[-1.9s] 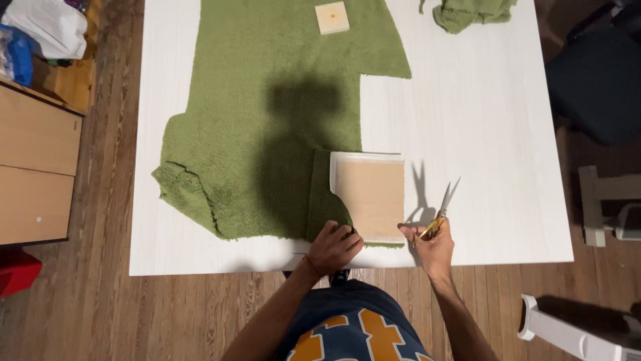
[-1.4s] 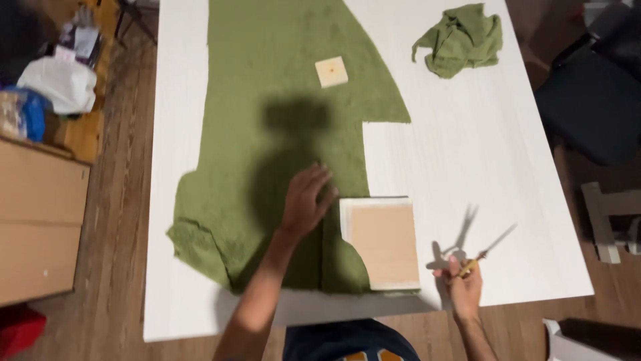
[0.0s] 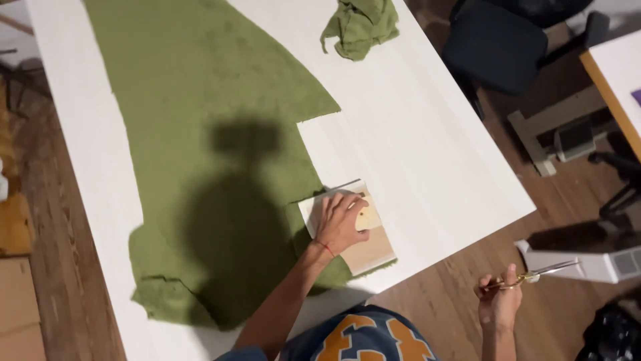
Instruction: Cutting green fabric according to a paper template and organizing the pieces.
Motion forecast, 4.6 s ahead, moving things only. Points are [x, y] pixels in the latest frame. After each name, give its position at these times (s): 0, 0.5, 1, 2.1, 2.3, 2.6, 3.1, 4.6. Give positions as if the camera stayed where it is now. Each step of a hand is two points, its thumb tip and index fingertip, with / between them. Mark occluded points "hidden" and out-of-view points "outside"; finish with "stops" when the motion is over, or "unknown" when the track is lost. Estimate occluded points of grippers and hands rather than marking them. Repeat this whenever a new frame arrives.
gold-handled scissors: [525, 277] [479, 272] [375, 294] [374, 293] [375, 292] [364, 279] [367, 271] [365, 252]
left hand: [367, 232]/[365, 205] [341, 250]/[328, 236] [341, 273]/[321, 252] [349, 283]/[339, 265] [341, 282]/[338, 267] [340, 280]/[339, 271] stops
right hand: [516, 266]/[505, 281] [486, 275]/[464, 286] [383, 299]/[384, 321] [385, 289]/[389, 318] [382, 290]/[387, 317] [371, 288]/[375, 302] [373, 281]/[379, 294] [370, 258]/[380, 263]

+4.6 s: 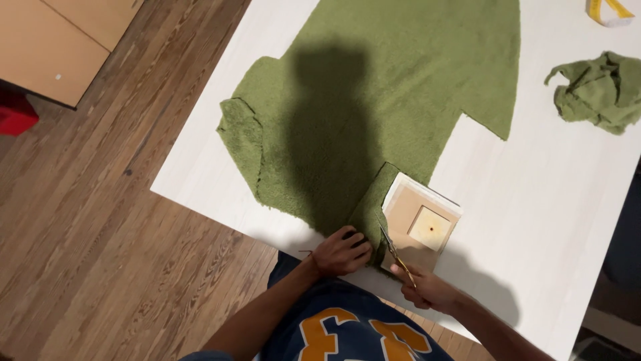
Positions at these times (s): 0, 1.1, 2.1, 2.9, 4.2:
gold-handled scissors: [395, 256] [401, 228] [395, 217] [391, 215] [352, 241]
left hand: [362, 258]/[367, 251] [362, 259]/[364, 254] [365, 257]/[364, 253] [363, 260]/[362, 256] [341, 229]/[347, 185]
right hand: [395, 264]/[395, 275] [412, 243]/[409, 245] [408, 234]/[407, 239] [400, 231]/[394, 230] [349, 249]/[344, 255]

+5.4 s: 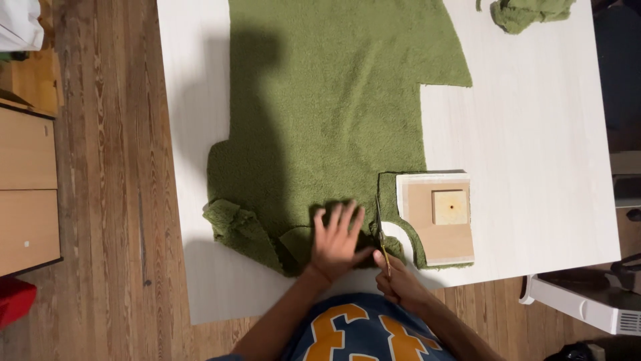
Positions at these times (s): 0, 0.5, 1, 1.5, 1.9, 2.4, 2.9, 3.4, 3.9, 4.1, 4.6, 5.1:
gold-handled scissors: [382, 237] [380, 240] [381, 229] [382, 225] [382, 220] [383, 204] [382, 198] [381, 196] [400, 233] [461, 218] [512, 206] [504, 204]
small green fabric offcut: [297, 246] [297, 246] [297, 246] [297, 246] [297, 246] [297, 246] [297, 246] [297, 246] [318, 253] [263, 237] [243, 259] [290, 294]
left hand: [377, 246]/[359, 208] [355, 239]/[338, 173] [353, 239]/[336, 171] [352, 239]/[336, 171] [353, 239]/[335, 171] [353, 238]/[336, 170] [353, 238]/[335, 172] [321, 253]/[312, 219] [309, 254]/[319, 239] [261, 234]/[260, 218] [240, 256]/[237, 243] [278, 292]/[274, 277]
right hand: [378, 251]/[377, 267] [376, 250]/[378, 266] [382, 233]/[378, 250] [378, 231]/[380, 247] [379, 224]/[384, 241] [382, 212]/[381, 228] [382, 204]/[382, 221] [381, 206]/[376, 221] [405, 258]/[397, 262] [449, 241]/[447, 230] [505, 233]/[520, 234] [503, 242]/[519, 232]

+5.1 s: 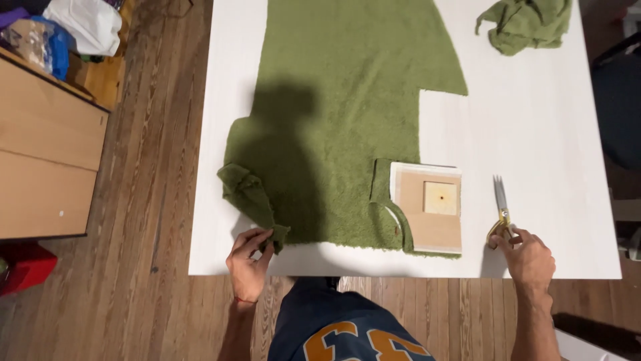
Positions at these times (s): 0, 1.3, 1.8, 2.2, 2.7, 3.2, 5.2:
crumpled bundle of green fabric scraps: [526, 24] [519, 13] [542, 19] [400, 108] [113, 327] outside outside
small green fabric offcut: [277, 237] [359, 236] [366, 204] [289, 266] outside hidden hidden
left hand: [269, 245]/[268, 230] [346, 256]/[348, 244] [354, 223]/[352, 207] [289, 267]/[278, 255] outside outside unknown
right hand: [495, 241]/[512, 235] [505, 43]/[517, 7] [537, 21]/[535, 14] [407, 105]/[394, 83] [169, 292]/[147, 261] [0, 299]/outside [21, 291]/[19, 273]

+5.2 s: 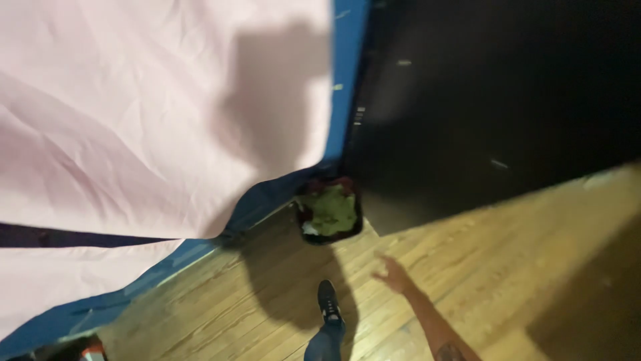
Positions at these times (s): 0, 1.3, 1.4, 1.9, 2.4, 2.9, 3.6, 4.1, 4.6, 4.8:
right hand: [370, 276]/[376, 254] outside outside outside outside outside outside outside outside outside

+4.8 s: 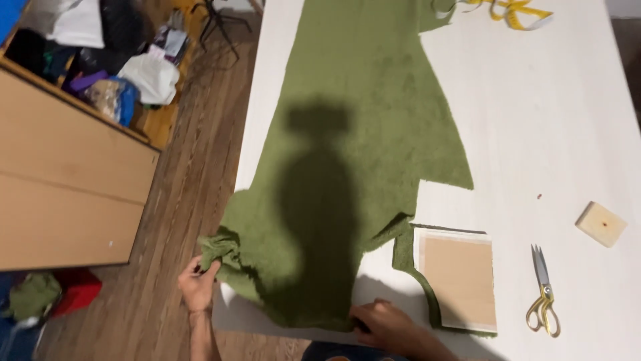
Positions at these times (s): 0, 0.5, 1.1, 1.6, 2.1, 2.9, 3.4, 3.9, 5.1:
large green fabric: [340, 160] [357, 98] [367, 73] [368, 78] [352, 135] [350, 101] [354, 100] [359, 154] [364, 140]
yellow and white measuring tape: [506, 11] [506, 11] [506, 11] [506, 11] [506, 11] [514, 71] [534, 58] stops
left hand: [217, 261]/[212, 254] [287, 64]/[284, 55] [301, 85]/[286, 57] [304, 147]/[308, 140] [296, 205]/[304, 202] [339, 167]/[334, 128] [298, 172]/[308, 136] [287, 211]/[304, 198] [288, 115]/[266, 114]
right hand: [359, 331]/[356, 318] [427, 70]/[428, 60] [384, 140]/[394, 110] [400, 162]/[403, 155] [428, 214]/[410, 206] [481, 109]/[479, 104] [408, 163]/[415, 115] [427, 212]/[415, 190] [424, 122]/[457, 119]

